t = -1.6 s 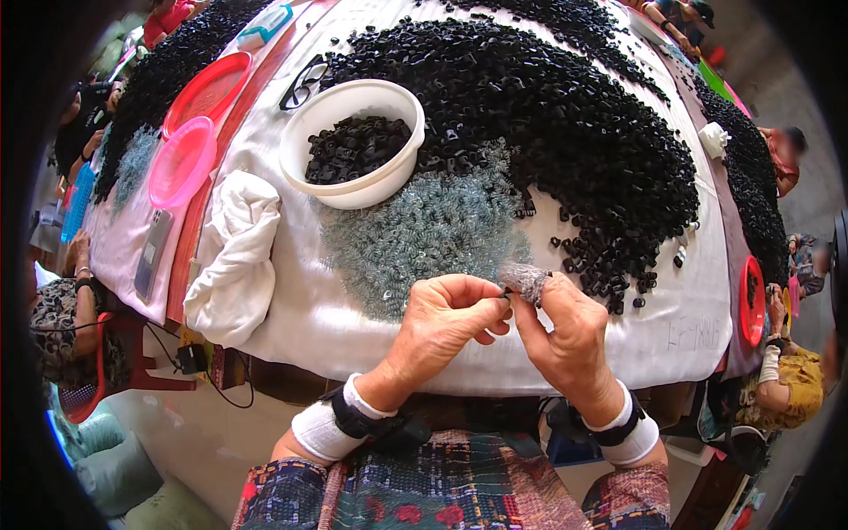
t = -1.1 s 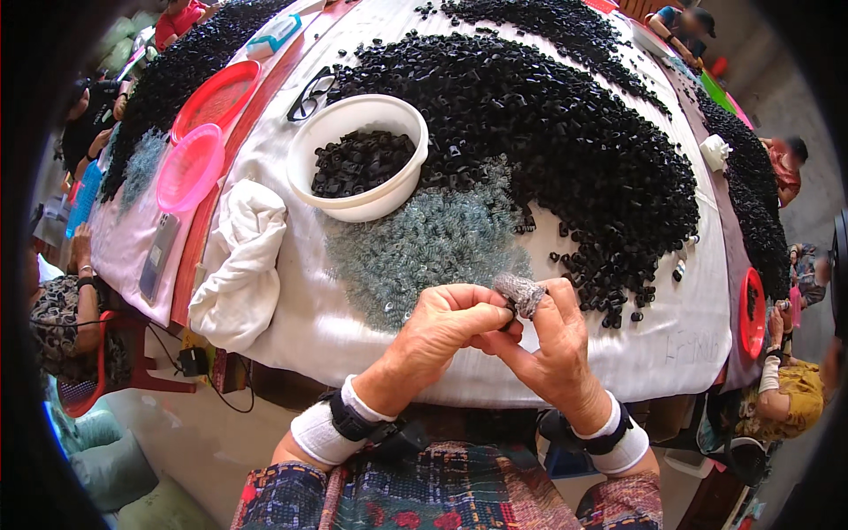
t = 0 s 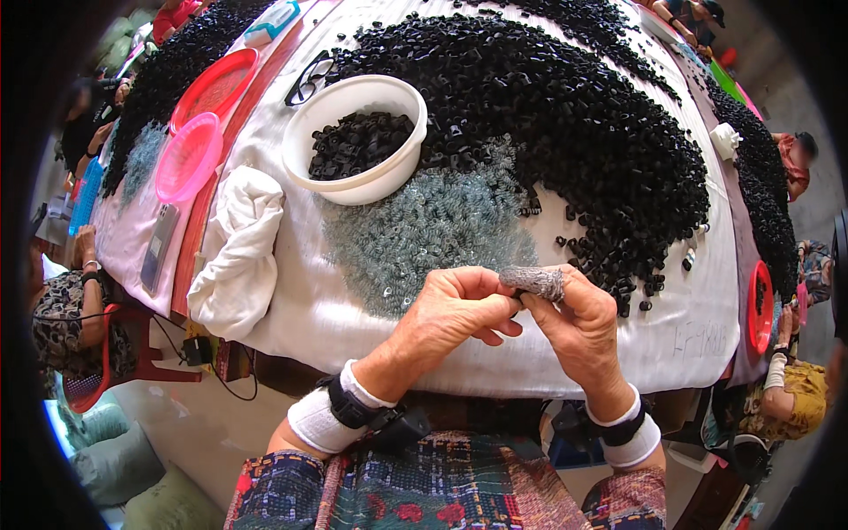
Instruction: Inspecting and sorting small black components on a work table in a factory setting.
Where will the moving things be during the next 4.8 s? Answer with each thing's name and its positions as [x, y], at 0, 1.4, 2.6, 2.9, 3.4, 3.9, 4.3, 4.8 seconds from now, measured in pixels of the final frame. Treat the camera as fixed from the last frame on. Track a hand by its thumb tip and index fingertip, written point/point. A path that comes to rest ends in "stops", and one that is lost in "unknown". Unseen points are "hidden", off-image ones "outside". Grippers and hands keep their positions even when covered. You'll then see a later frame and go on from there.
small black plastic component: [517, 297] [515, 302] [525, 327] [469, 236] hidden hidden hidden hidden
small black plastic component: hidden hidden hidden hidden hidden [524, 239] [482, 231] [471, 243]
left hand: [516, 300]/[520, 297] [507, 293]/[515, 299] [512, 307]/[522, 317] [453, 230]/[477, 245] [320, 111]/[351, 105] [500, 232]/[502, 223] [468, 222]/[483, 215] [466, 247]/[475, 236]
right hand: [529, 296]/[521, 278] [502, 314]/[517, 282] [509, 329]/[523, 299] [575, 253]/[584, 223] [581, 245]/[581, 227] [526, 252]/[538, 201] [533, 258]/[528, 245] [568, 267]/[564, 250]

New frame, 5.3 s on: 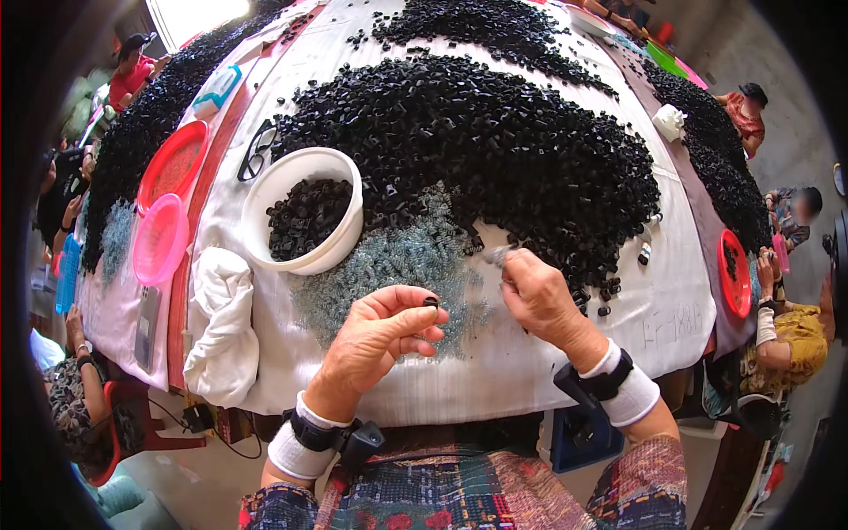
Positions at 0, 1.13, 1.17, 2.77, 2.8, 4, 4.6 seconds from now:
small black plastic component: [431, 302] hidden hidden [471, 320] [472, 319] [453, 310] [458, 305]
left hand: [424, 306]/[432, 296] [465, 305]/[468, 309] [464, 302]/[469, 311] [472, 335]/[467, 318] [472, 336]/[467, 318] [449, 322]/[449, 310] [456, 315]/[453, 302]
right hand: [510, 280]/[500, 263] [481, 305]/[480, 280] [482, 305]/[481, 281] [491, 327]/[491, 310] [491, 327]/[492, 311] [513, 263]/[512, 259] [487, 292]/[495, 254]

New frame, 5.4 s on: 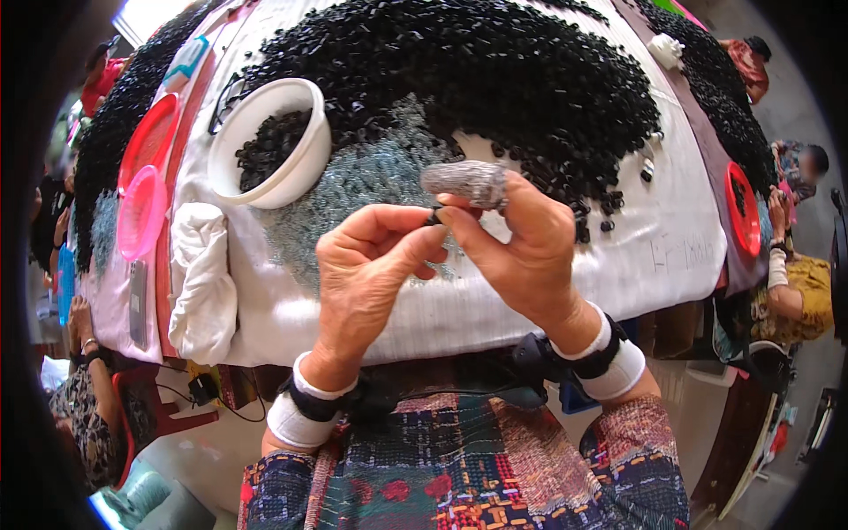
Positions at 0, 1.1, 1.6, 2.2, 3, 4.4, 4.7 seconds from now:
small black plastic component: [433, 220] [438, 226] [444, 236] [454, 247] hidden hidden hidden
left hand: [437, 232]/[432, 217] [427, 227]/[438, 224] [407, 220]/[438, 229] [434, 233]/[451, 234] [261, 149]/[290, 145] [540, 305]/[534, 303] [544, 316]/[541, 296]
right hand: [451, 209]/[458, 184] [431, 258]/[435, 212] [436, 250]/[447, 216] [442, 252]/[450, 220] [470, 174]/[468, 143] [477, 86]/[483, 55] [548, 65]/[562, 60]

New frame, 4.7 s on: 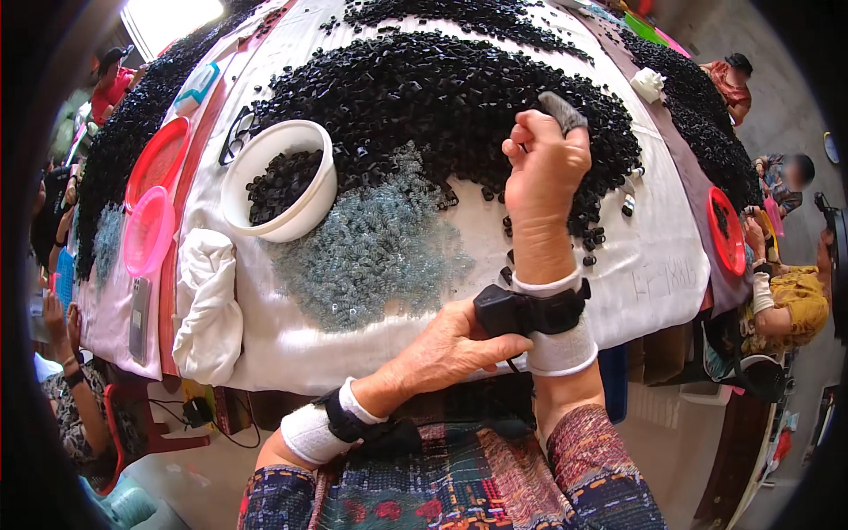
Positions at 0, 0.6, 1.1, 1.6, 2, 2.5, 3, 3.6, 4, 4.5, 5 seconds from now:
left hand: [529, 341]/[526, 325] [535, 363]/[533, 312] [526, 365]/[531, 321] [520, 372]/[520, 292] [514, 381]/[511, 295] [519, 390]/[513, 307] [516, 386]/[514, 319] [512, 393]/[517, 308] [433, 293]/[441, 272] [431, 297]/[437, 286] [433, 298]/[440, 290]
right hand: [530, 113]/[544, 107] [557, 128]/[552, 130] [543, 138]/[543, 141] [543, 126]/[529, 132] [550, 130]/[528, 135] [547, 126]/[522, 132] [544, 130]/[523, 136] [529, 134]/[514, 132] [540, 194]/[541, 194] [510, 201]/[499, 190] [493, 238]/[492, 231]

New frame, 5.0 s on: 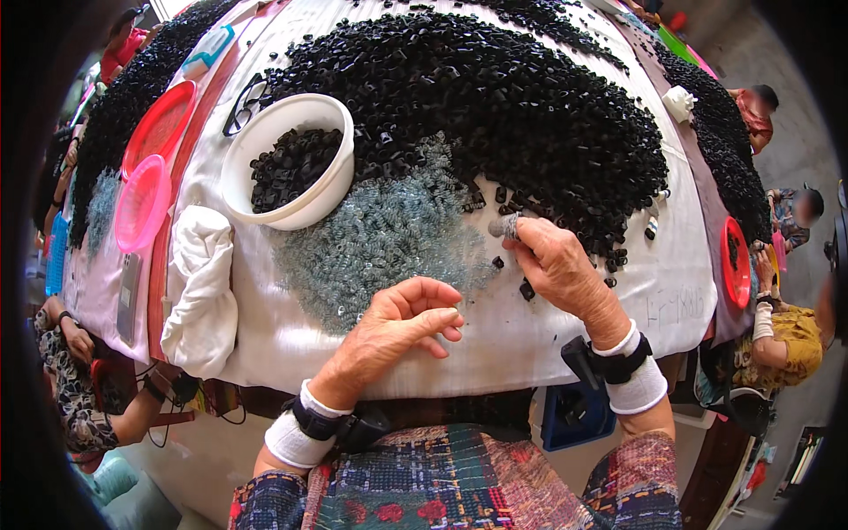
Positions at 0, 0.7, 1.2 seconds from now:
right hand: [517, 247]/[517, 240] [541, 243]/[534, 227] [522, 235]/[508, 213]

